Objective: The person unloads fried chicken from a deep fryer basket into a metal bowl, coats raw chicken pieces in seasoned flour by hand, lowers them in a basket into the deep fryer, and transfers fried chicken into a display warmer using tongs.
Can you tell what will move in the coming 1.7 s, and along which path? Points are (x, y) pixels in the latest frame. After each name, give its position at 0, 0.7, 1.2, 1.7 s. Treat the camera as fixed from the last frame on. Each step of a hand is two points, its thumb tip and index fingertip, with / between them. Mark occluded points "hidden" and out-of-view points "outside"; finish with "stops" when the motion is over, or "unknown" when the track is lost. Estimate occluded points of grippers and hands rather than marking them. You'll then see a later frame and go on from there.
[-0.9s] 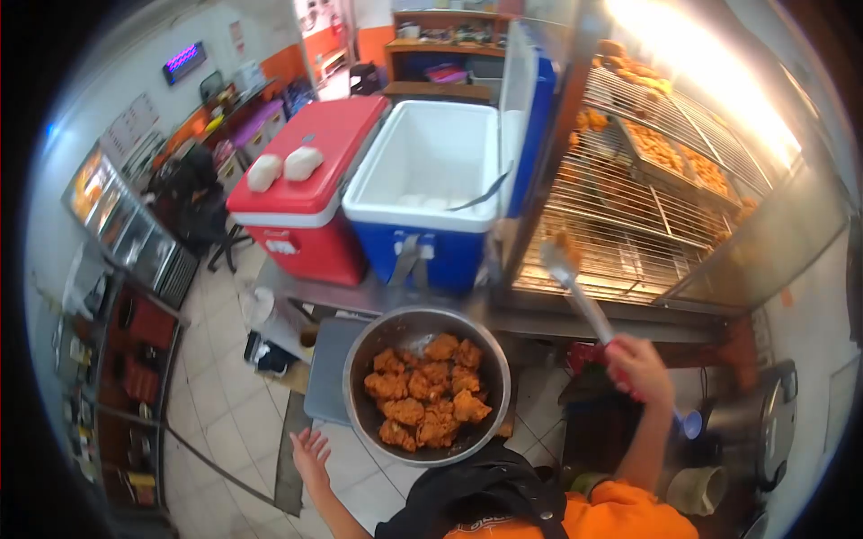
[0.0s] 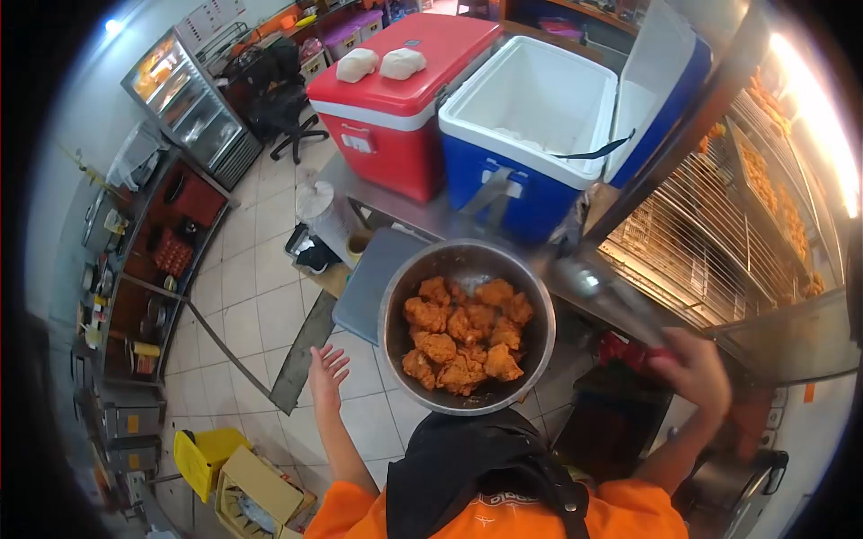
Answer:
metal tongs with red handle: (624, 313) (505, 306) (587, 321) (745, 186)
fried chicken piece: (495, 291) (495, 291) (560, 252) (724, 150)
left hand: (311, 348)/(330, 346) (301, 343)/(322, 340) (341, 354)/(357, 356) (370, 390)/(378, 398)
right hand: (661, 359)/(665, 336) (524, 319)/(534, 313) (608, 368)/(610, 364) (740, 217)/(743, 222)

